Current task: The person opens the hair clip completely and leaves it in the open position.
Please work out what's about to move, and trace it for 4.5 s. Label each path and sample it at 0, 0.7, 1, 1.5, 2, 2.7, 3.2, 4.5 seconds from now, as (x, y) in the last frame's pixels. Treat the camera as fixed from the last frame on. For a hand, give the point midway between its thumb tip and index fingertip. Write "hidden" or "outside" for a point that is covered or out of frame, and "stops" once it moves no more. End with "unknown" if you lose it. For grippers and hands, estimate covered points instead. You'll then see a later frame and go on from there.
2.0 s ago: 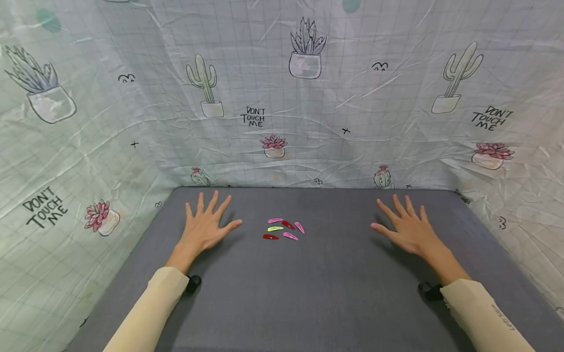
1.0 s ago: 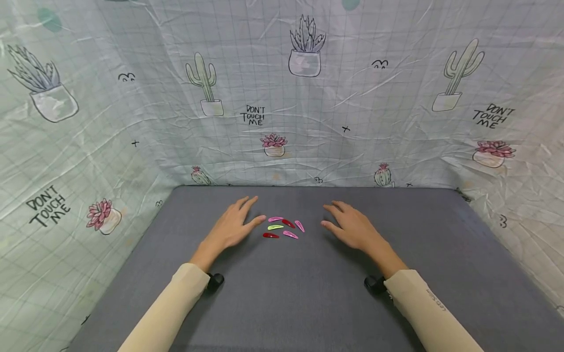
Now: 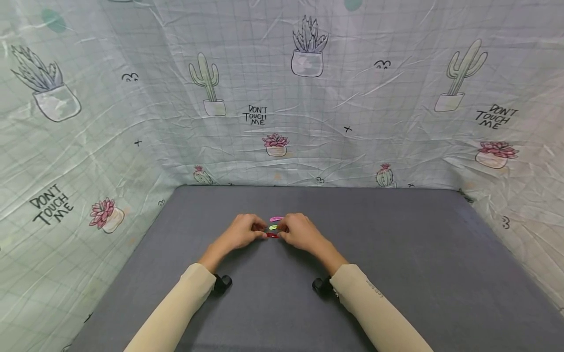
red snap hair clip: (272, 236) (271, 233) (271, 232) (272, 229) (289, 222) (308, 225) (311, 227) (311, 230)
left hand: (265, 232) (267, 233) (266, 232) (266, 229) (281, 223) (301, 226) (303, 229) (303, 232)
right hand: (276, 234) (275, 235) (275, 234) (276, 231) (293, 226) (313, 228) (316, 229) (317, 234)

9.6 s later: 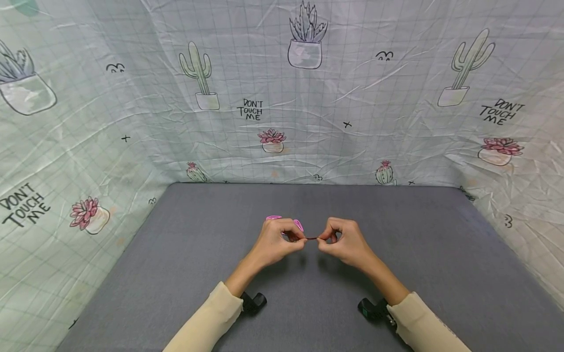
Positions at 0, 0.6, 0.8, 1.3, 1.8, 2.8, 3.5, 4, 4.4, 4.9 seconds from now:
red snap hair clip: (312, 239) (312, 239) (312, 238) (312, 239) (311, 237) (315, 232) (332, 213) (337, 208) (337, 212) (336, 214)
left hand: (302, 243) (303, 243) (303, 243) (303, 243) (301, 241) (305, 236) (324, 215) (329, 211) stops
right hand: (321, 244) (321, 244) (321, 244) (322, 244) (320, 243) (321, 236) (338, 215) (342, 212) (341, 215) (341, 217)

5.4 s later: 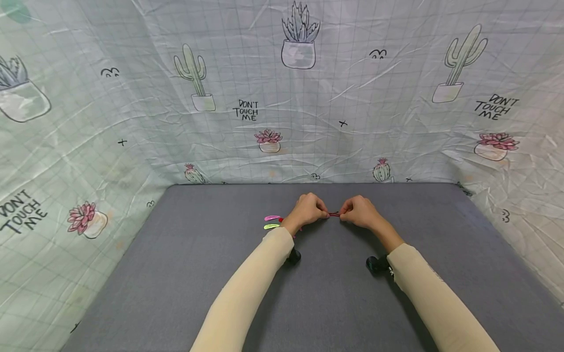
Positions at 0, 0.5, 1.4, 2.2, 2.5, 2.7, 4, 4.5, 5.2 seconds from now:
pink snap hair clip: (285, 233) (285, 233) (285, 233) (285, 233) (285, 233) (285, 233) (300, 227) (306, 228) (307, 233)
left hand: (328, 216) (327, 216) (292, 211) (278, 231) (280, 232) (280, 232) (292, 228) (299, 230) (299, 237)
right hand: (340, 218) (340, 217) (306, 219) (291, 236) (290, 237) (290, 237) (306, 229) (313, 230) (315, 235)

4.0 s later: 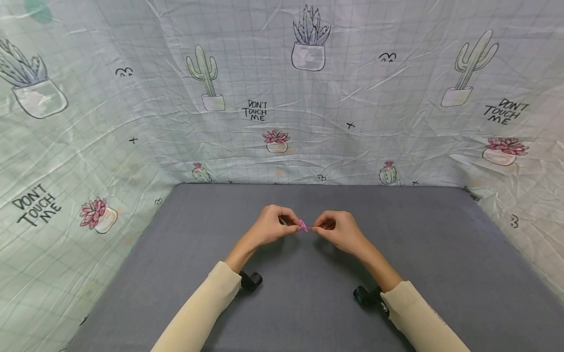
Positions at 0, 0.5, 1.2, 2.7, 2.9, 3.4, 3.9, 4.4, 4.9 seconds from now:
pink snap hair clip: (307, 228) (313, 229) (314, 234) stops
left hand: (299, 229) (306, 230) (305, 238) stops
right hand: (312, 230) (320, 231) (322, 236) (324, 241) stops

